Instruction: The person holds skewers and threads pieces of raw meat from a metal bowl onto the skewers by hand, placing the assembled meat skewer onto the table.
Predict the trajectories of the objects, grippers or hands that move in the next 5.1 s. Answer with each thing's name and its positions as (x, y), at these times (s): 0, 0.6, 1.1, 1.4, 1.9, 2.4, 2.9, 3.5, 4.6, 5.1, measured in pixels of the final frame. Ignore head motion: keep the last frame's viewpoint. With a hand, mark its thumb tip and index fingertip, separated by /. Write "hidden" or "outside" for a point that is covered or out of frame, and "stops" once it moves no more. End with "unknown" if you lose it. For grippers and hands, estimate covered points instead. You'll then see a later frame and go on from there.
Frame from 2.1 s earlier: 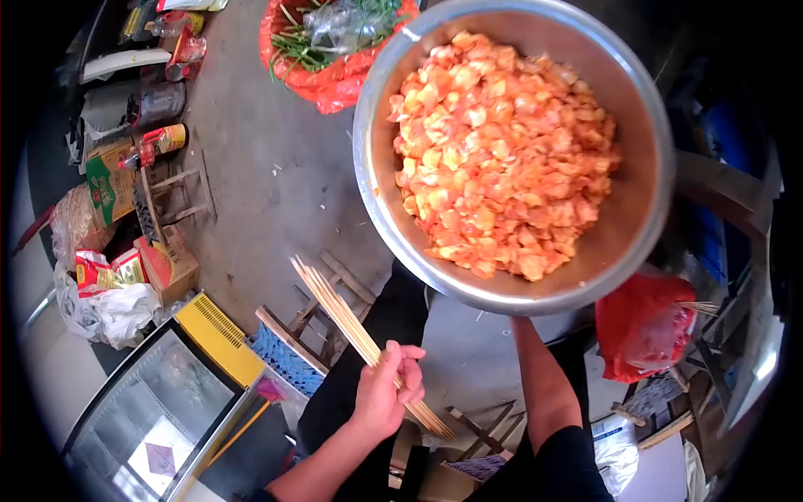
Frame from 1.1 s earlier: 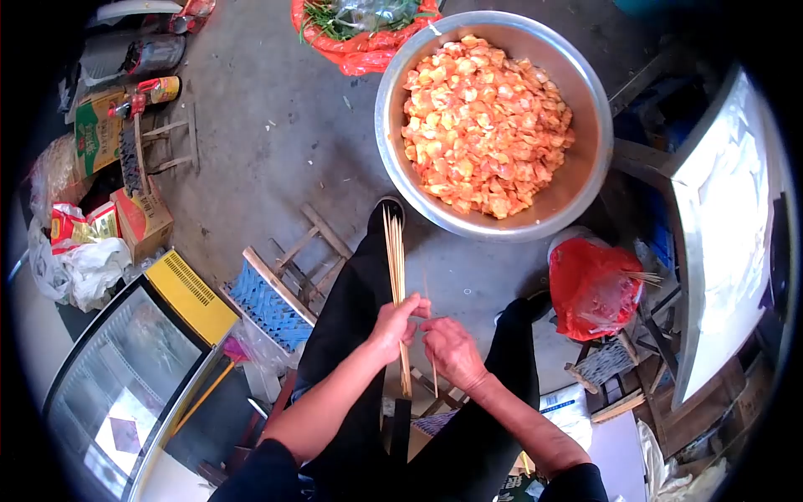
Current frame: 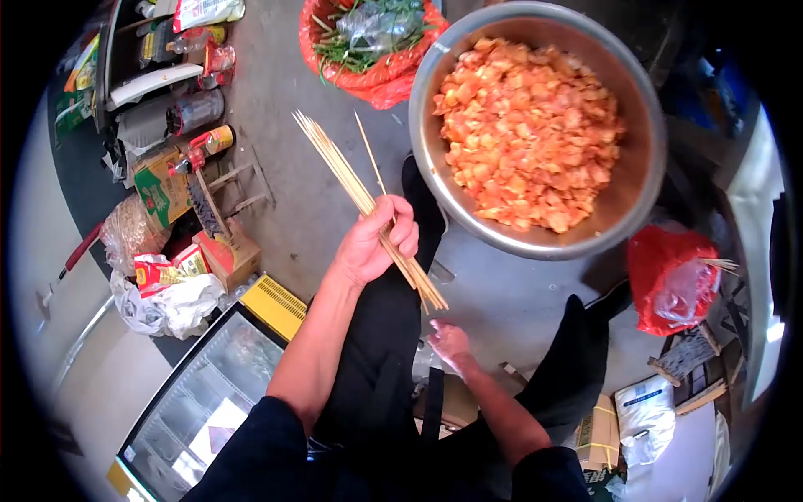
bundle of bamboo skewers: (371, 211) (375, 166) (415, 127) (414, 119) (396, 282) (488, 337) (516, 339) (510, 313) (531, 294) (539, 294)
single bamboo skewer: (385, 198) (393, 158) (425, 117) (422, 98) hidden hidden hidden hidden hidden hidden
folding stool with blue woven seat: (424, 359) (431, 353) (497, 351) (509, 333) hidden hidden hidden hidden hidden hidden
left hand: (385, 198)/(407, 208) (395, 164)/(413, 173) (430, 121)/(459, 146) (429, 98)/(463, 118) (407, 260)/(461, 250) (521, 343)/(545, 347) (547, 353)/(569, 351) (540, 313)/(559, 320) (560, 305)/(573, 303) (573, 310)/(586, 306)
right hand: (431, 334)/(433, 324) (442, 347)/(443, 334) (530, 352)/(532, 344) (501, 313)/(502, 302) (528, 283)/(530, 271) (546, 323)/(545, 304) (553, 352)/(524, 338) (547, 344)/(544, 319) unknown

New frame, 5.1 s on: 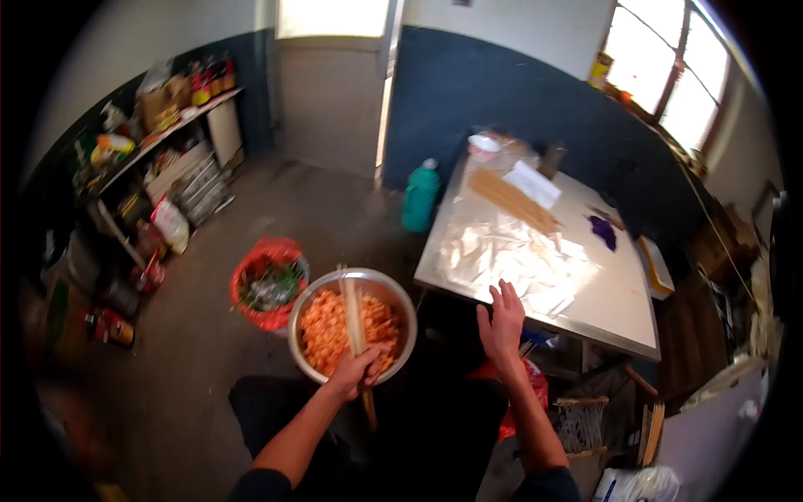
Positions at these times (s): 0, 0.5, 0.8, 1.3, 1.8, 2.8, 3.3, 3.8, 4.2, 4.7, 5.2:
bundle of bamboo skewers: (359, 348) (349, 342) (376, 351) (386, 375) (382, 382) (391, 387) stops
left hand: (377, 346)/(387, 351) (362, 340)/(376, 347) (395, 369)/(403, 380) (407, 390)/(409, 406) (400, 384)/(405, 399) (344, 337)/(347, 332) (341, 345)/(339, 342) (352, 329)/(354, 323) (349, 327)/(350, 319) (346, 324)/(346, 321) (351, 326)/(352, 322)
right hand: (482, 307)/(494, 289) (390, 399)/(374, 402) (404, 389)/(386, 387) (394, 400)/(385, 403) (383, 406)/(380, 413) (385, 415)/(390, 416) stops

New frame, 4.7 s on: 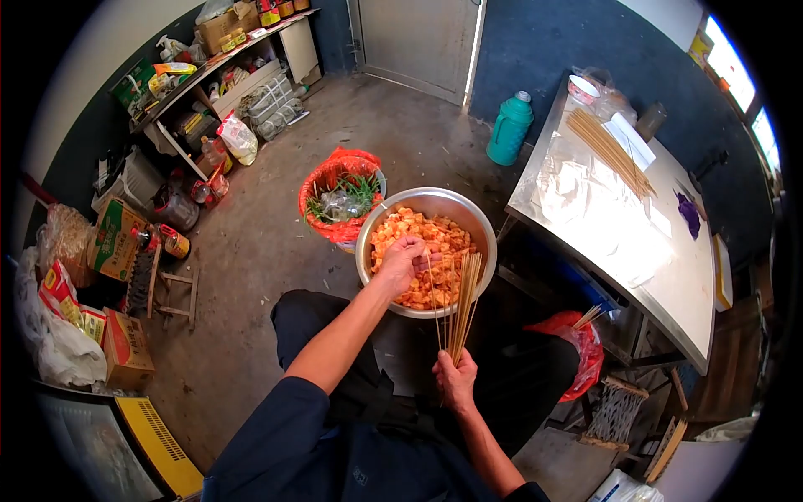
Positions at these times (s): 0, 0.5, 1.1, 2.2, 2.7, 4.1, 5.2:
bundle of bamboo skewers: (459, 326) (460, 327) (460, 327) (462, 335) (462, 343) (460, 335) (466, 327)
piece of marinated raw meat: (425, 254) (427, 254) (425, 254) (434, 269) (436, 279) (430, 273) (443, 313)
left hand: (423, 245)/(422, 242) (428, 248)/(429, 244) (424, 247)/(421, 245) (434, 261)/(426, 259) (438, 270)/(430, 270) (432, 266)/(424, 266) (413, 277)/(406, 270)

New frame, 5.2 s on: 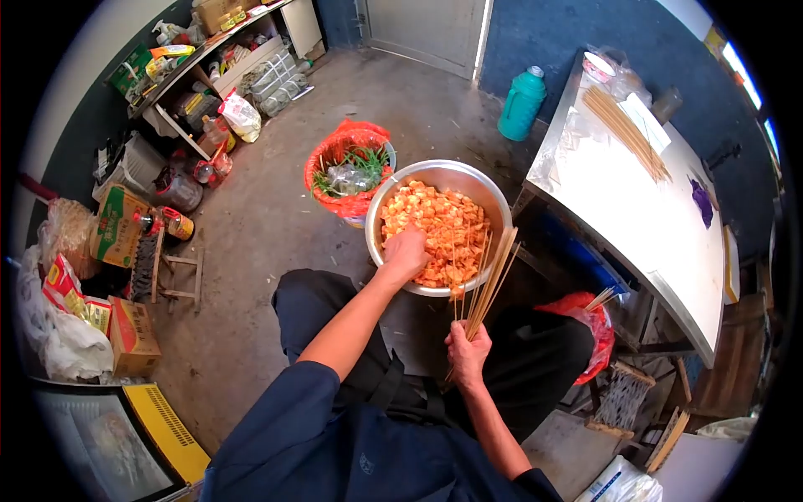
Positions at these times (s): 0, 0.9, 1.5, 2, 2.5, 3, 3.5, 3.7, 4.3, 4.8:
piece of marinated raw meat: (457, 291) (447, 298) stops
piece of marinated raw meat: hidden (418, 221) (428, 224) stops
left hand: (425, 253)/(418, 245) (425, 219)/(424, 219) (423, 217)/(429, 213) (420, 218)/(425, 212) (428, 223)/(438, 219) (428, 220)/(434, 212) (428, 225)/(430, 214) (428, 220)/(430, 217) stops

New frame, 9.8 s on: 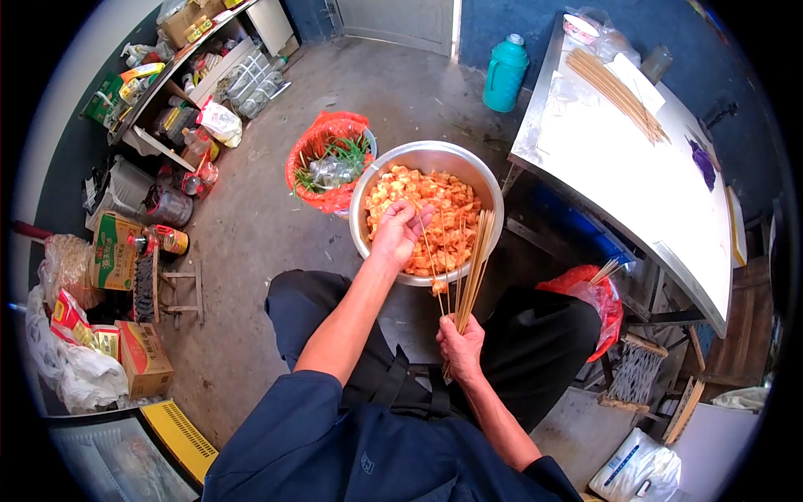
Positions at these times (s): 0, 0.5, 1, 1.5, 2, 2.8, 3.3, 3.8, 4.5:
bundle of bamboo skewers: (468, 291) (469, 291) (467, 291) (466, 296) (467, 300) (471, 308) (463, 292) (470, 280) (490, 266)
piece of marinated raw meat: (439, 287) (441, 287) (439, 290) (437, 295) (437, 298) (438, 305) (434, 293) hidden hidden
piece of marinated raw meat: (418, 210) (420, 209) (420, 216) (421, 220) (424, 227) (427, 237) (413, 223) (421, 227) (443, 241)
left hand: (410, 205)/(408, 203) (411, 205)/(408, 203) (415, 206)/(411, 206) (419, 212)/(411, 214) (424, 219)/(415, 221) (428, 229)/(420, 230) (414, 213)/(405, 218) (419, 219)/(412, 222) (442, 237)/(436, 234)
right hand: (444, 318)/(445, 323) (446, 318)/(447, 323) (443, 320)/(445, 326) (442, 324)/(444, 328) (441, 328)/(443, 334) (439, 335)/(441, 340) (439, 324)/(442, 329) (440, 326)/(442, 330) (453, 303)/(455, 308)

